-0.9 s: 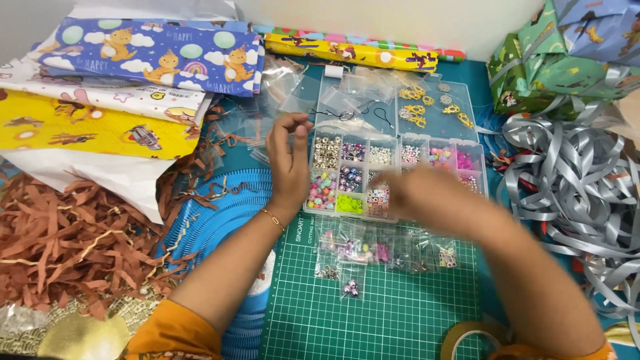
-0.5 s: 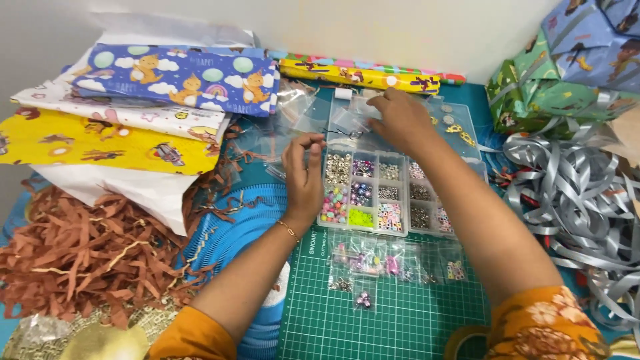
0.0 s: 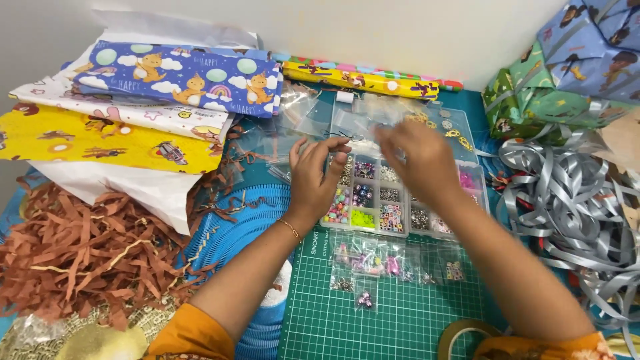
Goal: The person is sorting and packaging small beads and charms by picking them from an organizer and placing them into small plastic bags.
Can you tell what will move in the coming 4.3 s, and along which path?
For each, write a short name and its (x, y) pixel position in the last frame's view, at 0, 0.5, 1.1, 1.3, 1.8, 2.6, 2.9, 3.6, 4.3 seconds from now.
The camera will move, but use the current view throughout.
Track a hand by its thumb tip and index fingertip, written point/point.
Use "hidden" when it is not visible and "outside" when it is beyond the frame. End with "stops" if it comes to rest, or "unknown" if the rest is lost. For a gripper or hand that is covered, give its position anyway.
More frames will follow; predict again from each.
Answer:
small clear plastic bag: (368, 134) (387, 175) (387, 181) (384, 181) (387, 183) (328, 140) (318, 134) (336, 147) (334, 148)
left hand: (344, 152)/(349, 144) (373, 171)/(378, 170) (385, 187)/(379, 184) (382, 186)/(375, 185) (390, 190)/(394, 164) (340, 147)/(322, 131) (331, 141)/(314, 122) (348, 155)/(330, 142) (351, 156)/(333, 135)
right hand: (382, 142)/(379, 138) (400, 189)/(394, 181) (390, 187)/(392, 188) (388, 187)/(390, 189) (389, 188)/(393, 194) (349, 177)/(348, 167) (347, 172)/(344, 170) (353, 145)/(347, 137) (354, 123)/(349, 118)

